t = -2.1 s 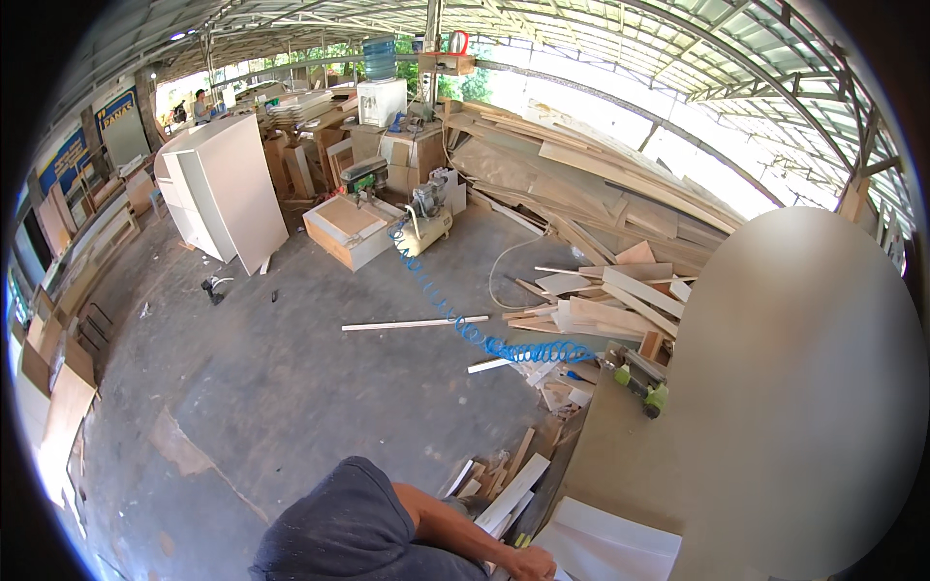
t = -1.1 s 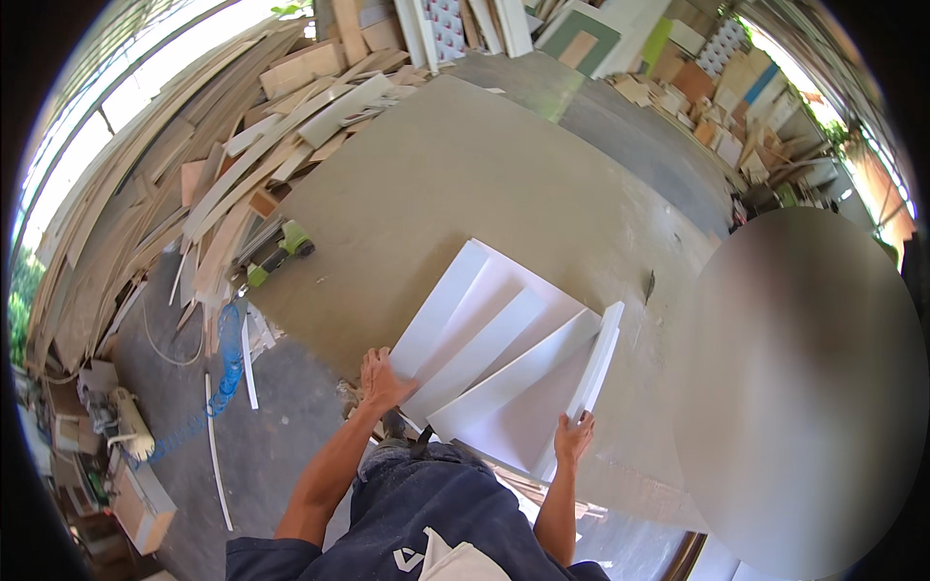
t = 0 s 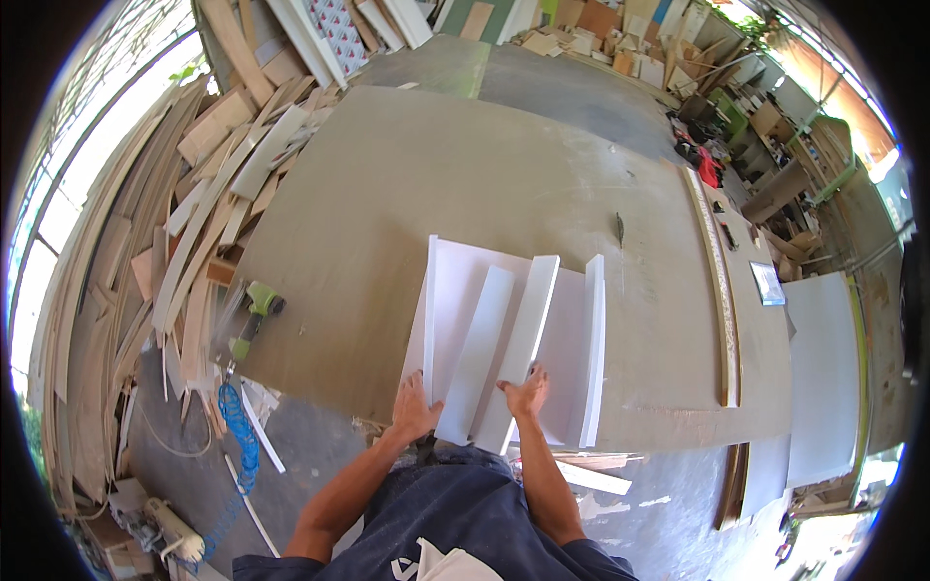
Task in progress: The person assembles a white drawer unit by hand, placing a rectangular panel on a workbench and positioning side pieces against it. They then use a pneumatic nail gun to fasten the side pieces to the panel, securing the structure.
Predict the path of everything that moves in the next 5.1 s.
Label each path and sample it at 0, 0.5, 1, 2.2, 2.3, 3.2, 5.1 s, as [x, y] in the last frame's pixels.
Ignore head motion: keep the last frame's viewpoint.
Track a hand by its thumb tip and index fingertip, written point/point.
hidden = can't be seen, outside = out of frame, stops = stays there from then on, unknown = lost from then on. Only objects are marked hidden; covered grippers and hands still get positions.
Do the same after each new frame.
short white drawer board: [430, 322] [436, 323] [397, 312] [352, 313] stops
short white drawer board: [475, 353] [475, 353] [475, 353] [396, 324] [393, 324] [384, 333] [568, 449]
long white drawer board: [522, 349] [483, 340] [442, 329] [422, 333] [421, 332] [439, 317] [442, 325]
left hand: [437, 401]/[419, 372] [439, 393]/[418, 360] [386, 370]/[379, 349] [397, 381]/[380, 356] [395, 388]/[375, 364] [368, 410]/[366, 409] [581, 502]/[597, 432]
right hand: [503, 384]/[535, 365] [471, 380]/[480, 364] [428, 368]/[431, 353] [407, 383]/[438, 356] [406, 391]/[439, 362] [409, 375]/[427, 370] [616, 466]/[594, 434]

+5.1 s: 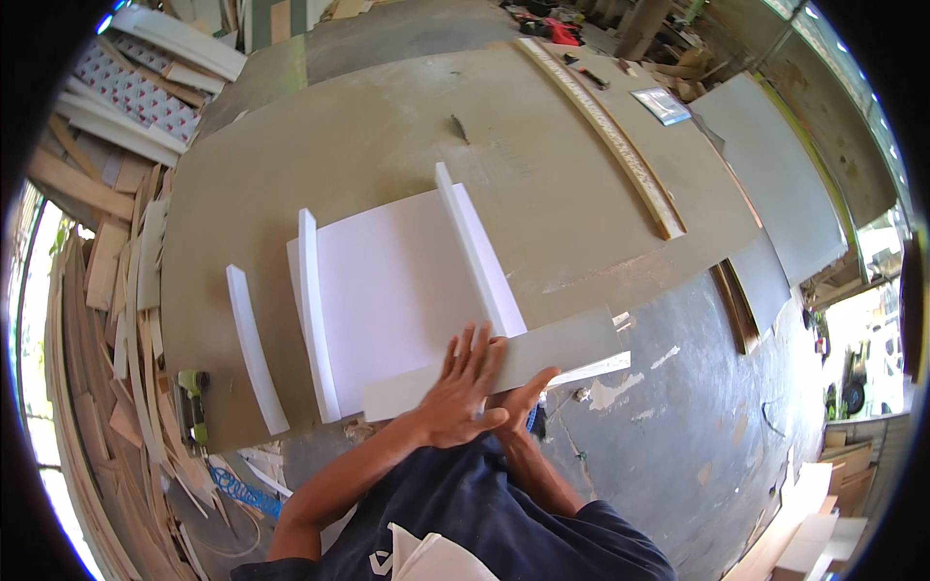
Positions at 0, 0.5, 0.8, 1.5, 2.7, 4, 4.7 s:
short white drawer board: [494, 366] [540, 384] [593, 385] [411, 378] [445, 385] [441, 388] [446, 372]
left hand: [512, 421]/[495, 339] [747, 449]/[770, 370] [655, 553]/[703, 512] [284, 437]/[287, 318] [283, 499]/[315, 377] [322, 411]/[337, 390] [338, 387]/[346, 413]
right hand: [545, 362]/[506, 340] [544, 385]/[533, 377] [600, 383]/[587, 366] [542, 369]/[552, 331] [486, 505]/[416, 493] [532, 352]/[531, 338] [520, 348]/[533, 343]

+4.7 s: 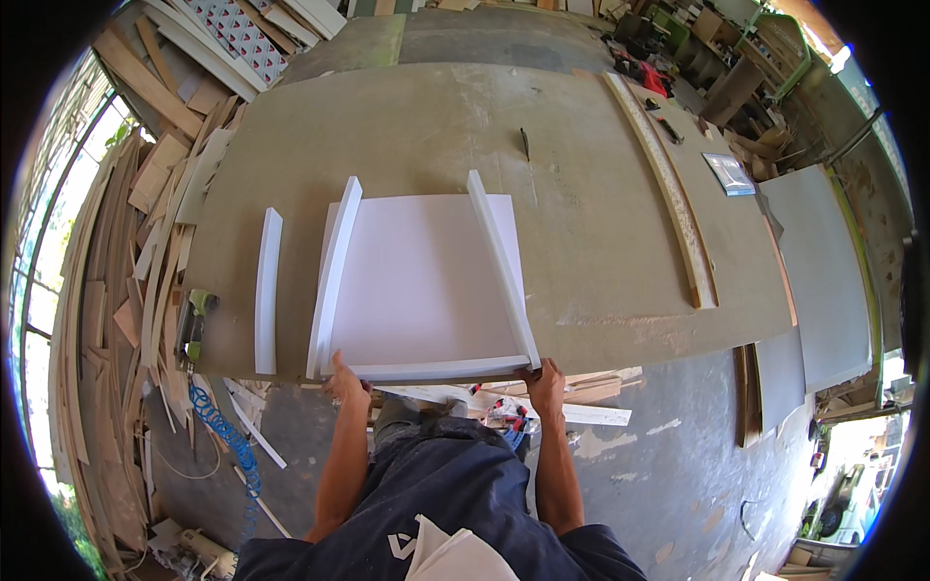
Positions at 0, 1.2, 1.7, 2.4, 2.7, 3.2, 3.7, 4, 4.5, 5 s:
short white drawer board: [440, 370] [417, 372] [417, 372] [417, 372] [417, 372] [423, 373] stops
left hand: [335, 351]/[335, 379] [328, 345]/[314, 335] [323, 341]/[318, 330] [321, 340]/[310, 330] [320, 368]/[309, 339] [324, 378]/[315, 348] [327, 377]/[316, 350] [326, 378]/[314, 353] [323, 379]/[317, 348] [326, 361]/[316, 357]
right hand: [519, 371]/[534, 370] [506, 375]/[512, 354] [513, 375]/[518, 350] [513, 375]/[520, 347] [514, 377]/[537, 340] [524, 371]/[535, 340] [521, 374]/[533, 344] [519, 373]/[530, 346] [522, 381]/[539, 340] [520, 355]/[539, 343]

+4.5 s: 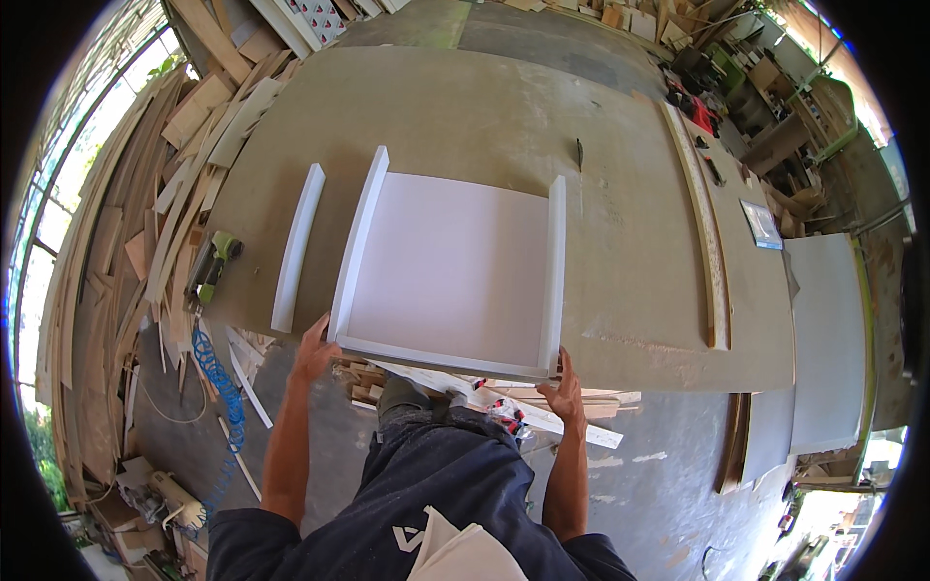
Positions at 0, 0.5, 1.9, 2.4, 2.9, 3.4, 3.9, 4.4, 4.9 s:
white rectangular base panel: [453, 270] [453, 270] [436, 271] [428, 268] [420, 272] [450, 270] stops
short white drawer board: [442, 360] [442, 360] [415, 360] [455, 344] [476, 341] [461, 315] [447, 310] [435, 364] [441, 373]
long white drawer board: [356, 243] [359, 240] [349, 220] [340, 251] [344, 257] [397, 201] [406, 196] [356, 251] [353, 265]
long white drawer board: [554, 273] [555, 273] [522, 273] [483, 199] [488, 199] [546, 236] [544, 272] stops
left hand: [339, 348]/[337, 315] [344, 330]/[332, 324] [327, 297]/[317, 300] [354, 336]/[354, 339] [377, 340]/[378, 343] [368, 279]/[362, 282] [354, 263]/[350, 264] [337, 340]/[334, 340] [339, 359]/[335, 359]
right hand: [537, 385]/[560, 348] [540, 359]/[558, 351] [517, 368]/[526, 368] [549, 256]/[556, 242] [544, 253]/[555, 231] [563, 316]/[585, 313] [536, 363]/[548, 369] [533, 393]/[552, 353] [547, 377]/[558, 331]

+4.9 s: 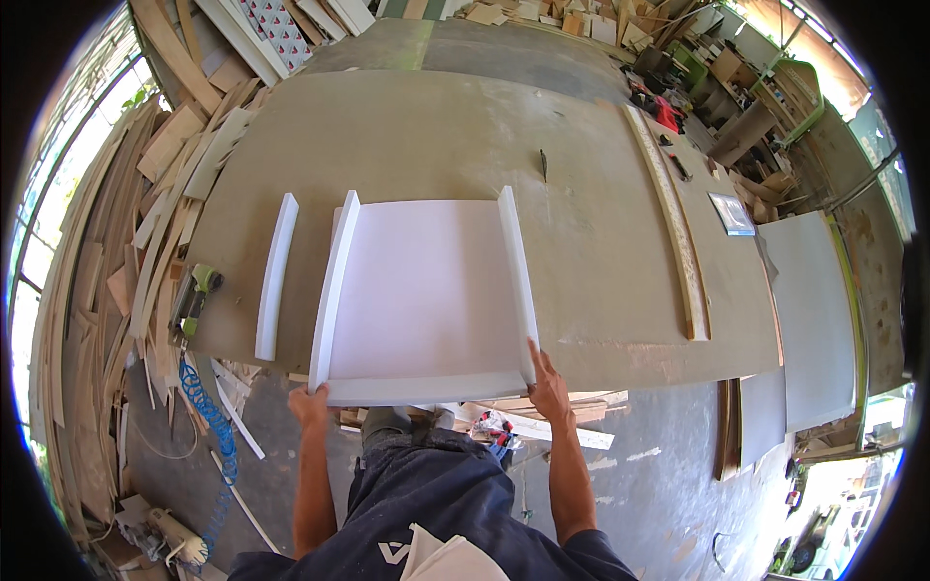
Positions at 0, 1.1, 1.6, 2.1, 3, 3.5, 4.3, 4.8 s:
white rectangular base panel: [424, 295] [425, 292] [422, 292] [423, 292] [418, 276] stops
short white drawer board: [426, 389] [437, 388] [433, 387] [432, 390] [415, 364] stops
long white drawer board: [333, 290] [329, 294] [328, 293] [326, 293] [325, 259] stops
left hand: [326, 383]/[322, 384] [332, 384]/[326, 390] [332, 387]/[331, 381] [334, 384]/[332, 376] [317, 346]/[305, 340] stops
right hand: [530, 386]/[536, 340] [527, 384]/[528, 369] [523, 388]/[528, 376] [525, 385]/[527, 374] [505, 375]/[508, 363] [510, 377]/[511, 350] stops

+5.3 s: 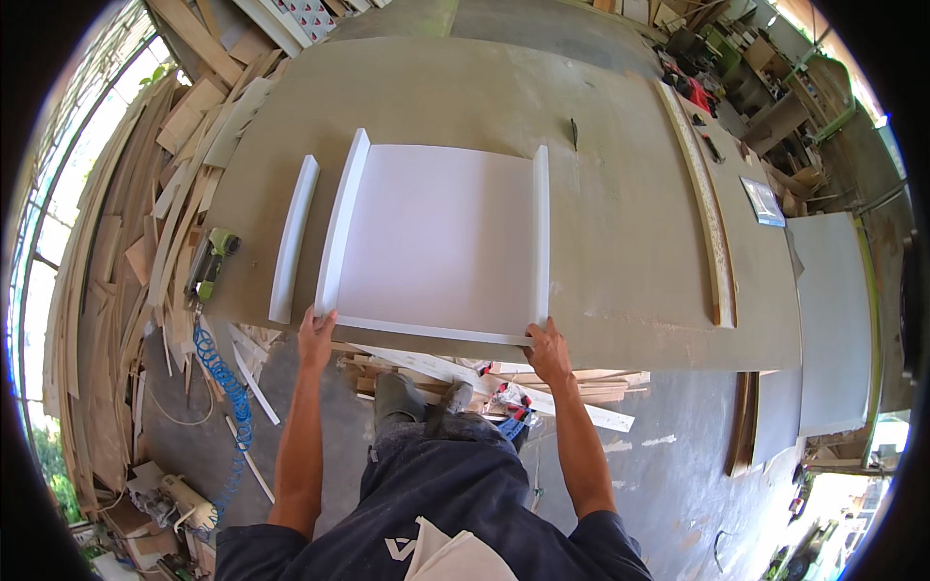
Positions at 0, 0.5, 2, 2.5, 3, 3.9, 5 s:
green pneumatic nail gun: [211, 263] [211, 263] [211, 263] [211, 263] [216, 252] [368, 421] [525, 506]
blue coiled air hose: [227, 382] [227, 382] [227, 382] [227, 382] [227, 382] [275, 525] [394, 465]
left hand: [333, 312]/[320, 302] [337, 311]/[323, 304] [307, 310]/[294, 302] [226, 281]/[204, 272] [228, 281]/[219, 274] [393, 452]/[374, 429] [447, 472]/[449, 449]
right hand: [527, 349]/[529, 333] [530, 350]/[531, 336] [522, 367]/[554, 324] [530, 379]/[561, 367] [506, 444]/[517, 442] [398, 440]/[393, 421] [548, 500]/[540, 492]

